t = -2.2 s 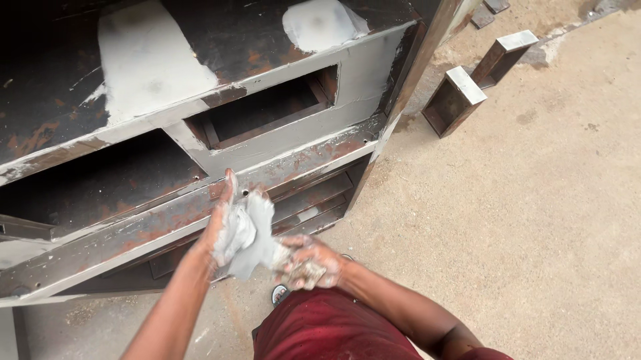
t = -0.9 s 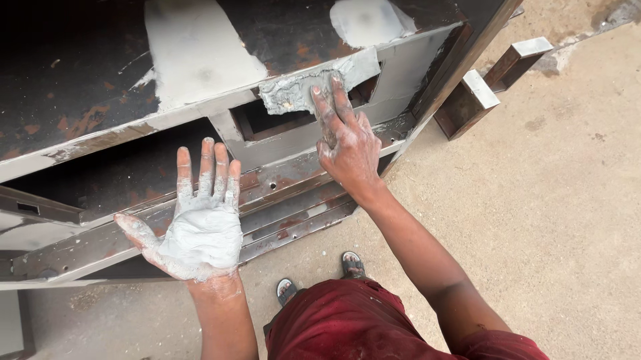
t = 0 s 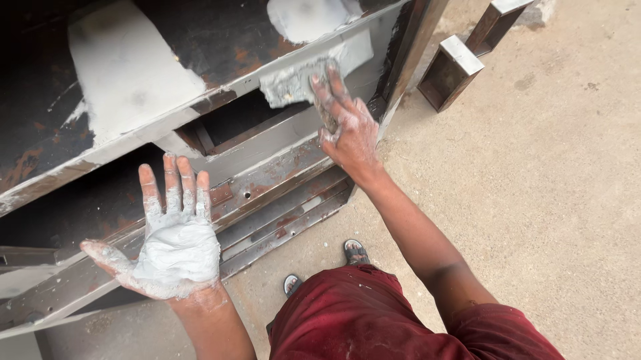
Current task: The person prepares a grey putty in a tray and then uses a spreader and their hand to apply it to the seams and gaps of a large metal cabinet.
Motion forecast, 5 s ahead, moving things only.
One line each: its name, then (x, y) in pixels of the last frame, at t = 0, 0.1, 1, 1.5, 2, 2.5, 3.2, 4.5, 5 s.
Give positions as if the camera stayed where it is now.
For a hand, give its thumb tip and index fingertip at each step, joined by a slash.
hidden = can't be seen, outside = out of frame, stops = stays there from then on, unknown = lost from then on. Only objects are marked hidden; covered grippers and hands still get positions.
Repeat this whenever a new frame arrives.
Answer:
wide putty spreader: (320, 82) (328, 104) (298, 187) (268, 215) (368, 113) (349, 59) (261, 109) (321, 169) (262, 100)
lump of grey putty: (180, 252) (184, 251) (275, 189) (170, 254) (189, 256) (209, 229) (204, 261) (167, 269) (140, 305)
left hand: (82, 249)/(148, 166) (83, 252)/(147, 161) (253, 208)/(223, 138) (54, 287)/(99, 169) (94, 266)/(122, 174) (129, 221)/(160, 153) (125, 272)/(163, 205) (64, 270)/(97, 198) (37, 318)/(84, 240)
right hand: (326, 129)/(315, 81) (335, 140)/(320, 96) (334, 238)/(303, 194) (297, 250)/(269, 207) (357, 159)/(364, 109) (354, 118)/(344, 66) (305, 141)/(269, 109) (335, 208)/(318, 186) (279, 151)/(252, 104)

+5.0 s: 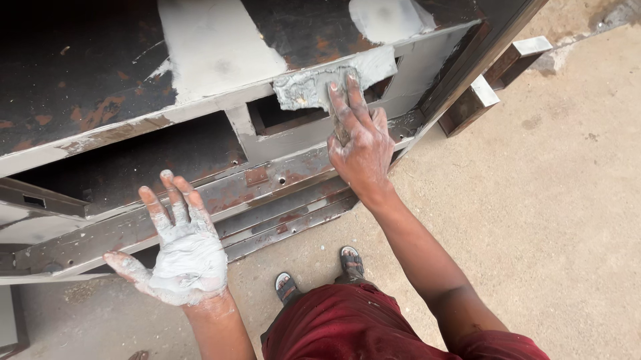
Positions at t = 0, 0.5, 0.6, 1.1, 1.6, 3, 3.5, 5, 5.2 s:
wide putty spreader: (337, 88) (353, 172) (371, 173) (400, 128) (445, 69) (357, 182) (384, 135) (309, 232) (350, 189)
lump of grey putty: (190, 264) (188, 255) (202, 251) (260, 238) (289, 221) (234, 211) (262, 212) (268, 205) (236, 225)
left hand: (102, 259)/(145, 193) (121, 235)/(161, 186) (139, 226)/(183, 181) (196, 226)/(241, 168) (235, 198)/(267, 157) (143, 215)/(198, 133) (191, 204)/(240, 134) (198, 234)/(195, 148) (134, 223)/(209, 141)
right hand: (338, 140)/(330, 89) (363, 197)/(357, 171) (393, 185)/(373, 176) (415, 122)/(402, 124) (471, 82)/(444, 73) (375, 207)/(349, 174) (400, 125)/(377, 131) (321, 260)/(299, 225) (367, 206)/(344, 184)

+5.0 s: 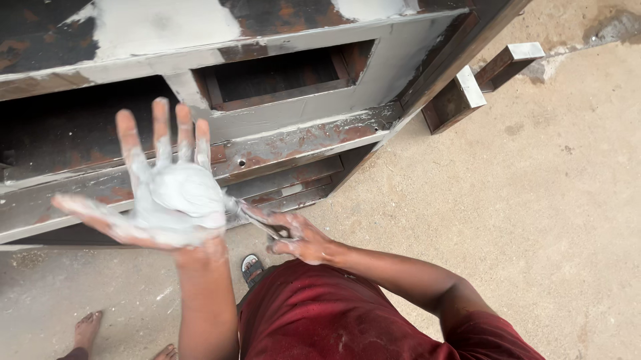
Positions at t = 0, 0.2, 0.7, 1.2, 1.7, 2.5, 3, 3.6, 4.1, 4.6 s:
wide putty spreader: (256, 220) (303, 178) (317, 121) (269, 226) (256, 206) (289, 159) (275, 107) (222, 249) (325, 141) (287, 148)
lump of grey putty: (185, 193) (152, 211) (149, 227) (239, 230) (224, 201) (91, 236) (93, 244) (181, 203) (168, 235) (149, 248)
left hand: (59, 227)/(102, 115) (9, 200)/(124, 110) (34, 210)/(136, 131) (227, 179)/(236, 180) (179, 230)/(139, 152) outside/(70, 144) outside/(79, 154) (137, 168)/(180, 137) (106, 190)/(175, 166) (79, 213)/(153, 182)
right hand: (266, 252)/(246, 211) (317, 200)/(299, 173) (333, 113)/(312, 114) (289, 253)/(260, 237) (292, 259)/(257, 204) (303, 166)/(287, 158) (305, 129)/(298, 139) (252, 283)/(222, 241) (342, 136)/(323, 131) (298, 137)/(288, 138)

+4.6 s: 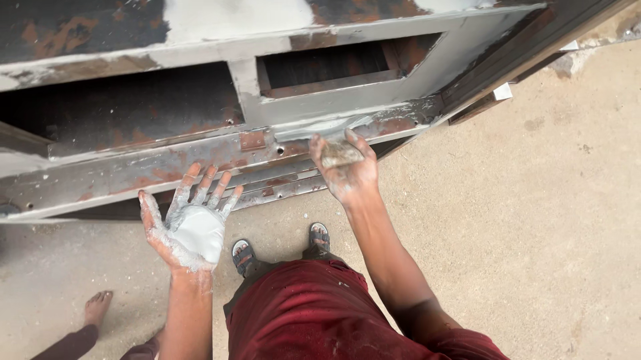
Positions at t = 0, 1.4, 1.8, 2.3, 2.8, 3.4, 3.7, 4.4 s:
wide putty spreader: (330, 140) (226, 219) (409, 143) (385, 104) (245, 185) (232, 232) (180, 269) (317, 137)
lump of grey putty: (198, 233) (207, 223) (161, 215) (127, 229) (113, 237) (207, 235) (142, 257) (86, 268)
left hand: (137, 195)/(200, 167) (189, 259)/(137, 139) (62, 209)/(124, 108) (16, 207)/(110, 135) (4, 222)/(110, 148) (130, 245)/(93, 154) (132, 310)/(48, 192) outside/(51, 167)
right hand: (345, 129)/(331, 129) (244, 265)/(228, 217) (399, 174)/(403, 138) (370, 135)/(385, 104) (266, 232)/(249, 177) (261, 290)/(222, 261) (214, 318)/(181, 247) (311, 166)/(322, 125)

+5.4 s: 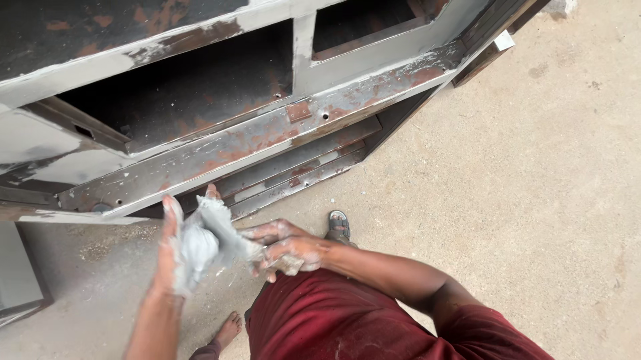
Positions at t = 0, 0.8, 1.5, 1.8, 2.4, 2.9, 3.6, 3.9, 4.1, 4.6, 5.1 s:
wide putty spreader: (232, 238) (254, 208) (345, 78) (295, 99) (298, 165) (333, 115) (295, 111) (248, 124) (251, 187) (265, 256) (264, 187)
lump of grey putty: (198, 245) (176, 217) (138, 238) (129, 248) (143, 282) (177, 262) (160, 265) (146, 267) (139, 281) (234, 260) (234, 203)
left hand: (147, 197)/(206, 189) (47, 275)/(91, 155) (46, 251)/(84, 160) (39, 262)/(79, 170) (60, 306)/(85, 210) (98, 284)/(127, 191) (79, 286)/(107, 197) (61, 282)/(103, 194) (59, 306)/(84, 209) (160, 168)/(201, 156) (175, 221)/(138, 149)
right hand: (263, 261)/(233, 236) (285, 246)/(249, 203) (353, 105)/(347, 75) (296, 122)/(290, 91) (322, 174)/(293, 156) (353, 118)/(329, 113) (311, 107)/(293, 101) (291, 162)/(265, 129) (276, 223)/(248, 188) (301, 262)/(260, 244) (290, 236)/(261, 194)

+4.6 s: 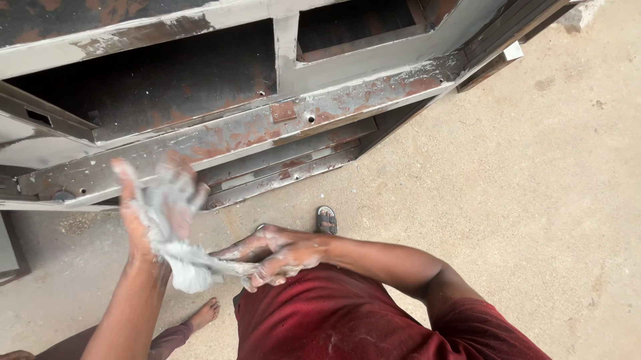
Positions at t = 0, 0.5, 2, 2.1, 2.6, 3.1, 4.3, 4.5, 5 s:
wide putty spreader: (222, 266) (223, 197) (280, 236) (305, 214) (399, 167) (418, 172) (451, 110) (407, 160) (457, 102)
lump of grey putty: (188, 268) (186, 214) (214, 185) (185, 181) (296, 226) (369, 204) (358, 168) (393, 144) (362, 166)
left hand: (108, 171)/(167, 153) (108, 235)/(81, 150) (158, 117)/(257, 103) (116, 113)/(218, 86) (259, 188)/(293, 160) (337, 186)/(343, 147) (331, 130)/(345, 110) (395, 114)/(376, 90) (337, 125)/(352, 110)
right hand: (259, 275)/(221, 251) (246, 251)/(220, 204) (318, 230)/(287, 235) (339, 229)/(305, 217) (419, 191)/(394, 163) (454, 199)/(422, 172) (480, 127)/(447, 114) (436, 188)/(408, 159) (482, 104)/(457, 106)

